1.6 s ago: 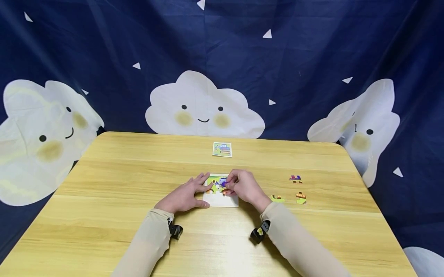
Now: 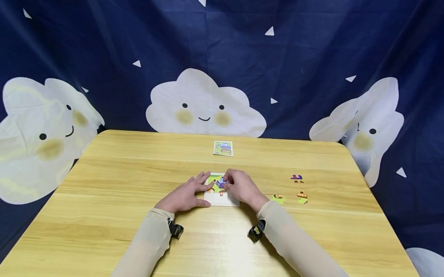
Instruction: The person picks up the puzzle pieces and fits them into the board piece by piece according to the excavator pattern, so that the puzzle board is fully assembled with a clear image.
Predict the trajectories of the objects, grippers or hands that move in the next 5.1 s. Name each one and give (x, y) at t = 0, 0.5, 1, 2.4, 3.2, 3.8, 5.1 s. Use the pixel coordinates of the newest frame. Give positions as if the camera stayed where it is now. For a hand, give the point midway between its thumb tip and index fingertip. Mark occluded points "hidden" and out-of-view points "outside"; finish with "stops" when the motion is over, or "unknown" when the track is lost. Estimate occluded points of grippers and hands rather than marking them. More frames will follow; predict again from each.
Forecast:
right hand: (222, 185) (222, 192) (223, 192) (236, 189) (300, 179) (275, 188) (257, 194)

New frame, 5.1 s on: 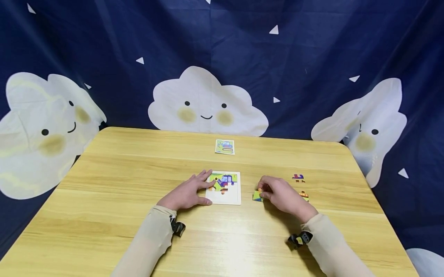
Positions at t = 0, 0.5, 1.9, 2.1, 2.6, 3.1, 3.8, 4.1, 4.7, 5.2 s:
green corner puzzle piece with blue patch: (258, 195) (234, 193) (214, 194) stops
right hand: (258, 193) (236, 190) (213, 192) (213, 193) (212, 192) (217, 196) (217, 200) stops

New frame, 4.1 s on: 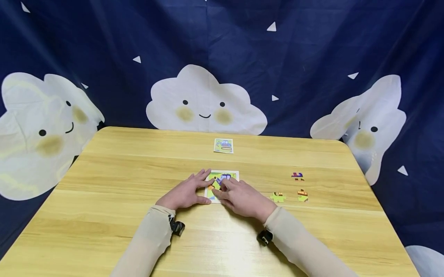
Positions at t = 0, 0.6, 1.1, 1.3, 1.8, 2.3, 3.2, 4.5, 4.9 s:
purple and red puzzle piece: (298, 176) (298, 176) (298, 176) (298, 176) (298, 176) (298, 176) (298, 176) (288, 178) (268, 181)
right hand: (214, 198) (214, 198) (215, 199) (216, 199) (219, 200) (249, 183) (299, 177) (291, 177) (269, 179)

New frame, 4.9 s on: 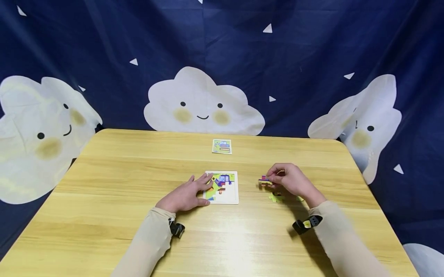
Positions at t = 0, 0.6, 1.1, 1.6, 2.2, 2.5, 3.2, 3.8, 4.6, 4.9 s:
purple and red puzzle piece: (266, 181) (235, 188) (228, 185) stops
right hand: (267, 179) (236, 185) (231, 184) (231, 185) (230, 182) (231, 184) (228, 198) (229, 199) (230, 196) (249, 187)

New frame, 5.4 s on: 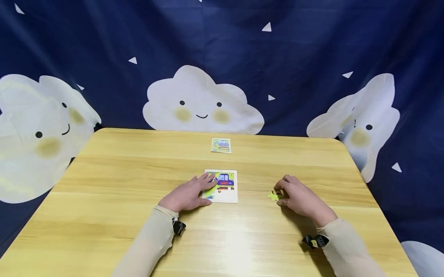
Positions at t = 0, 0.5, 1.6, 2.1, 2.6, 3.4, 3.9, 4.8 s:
green edge puzzle piece with excavator track: (276, 195) (275, 196) (239, 191) (222, 193) stops
right hand: (276, 197) (277, 199) (242, 191) (225, 192) stops

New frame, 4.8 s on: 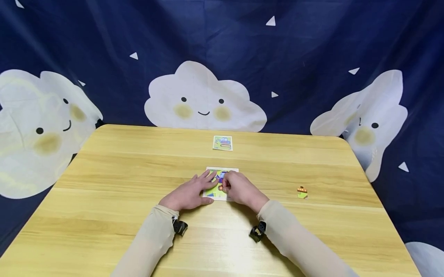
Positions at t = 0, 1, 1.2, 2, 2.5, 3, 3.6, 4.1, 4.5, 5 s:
right hand: (224, 190) (218, 201) (218, 204) (220, 203) (223, 202) (223, 201) (270, 182) (302, 194) (300, 194) (300, 190)

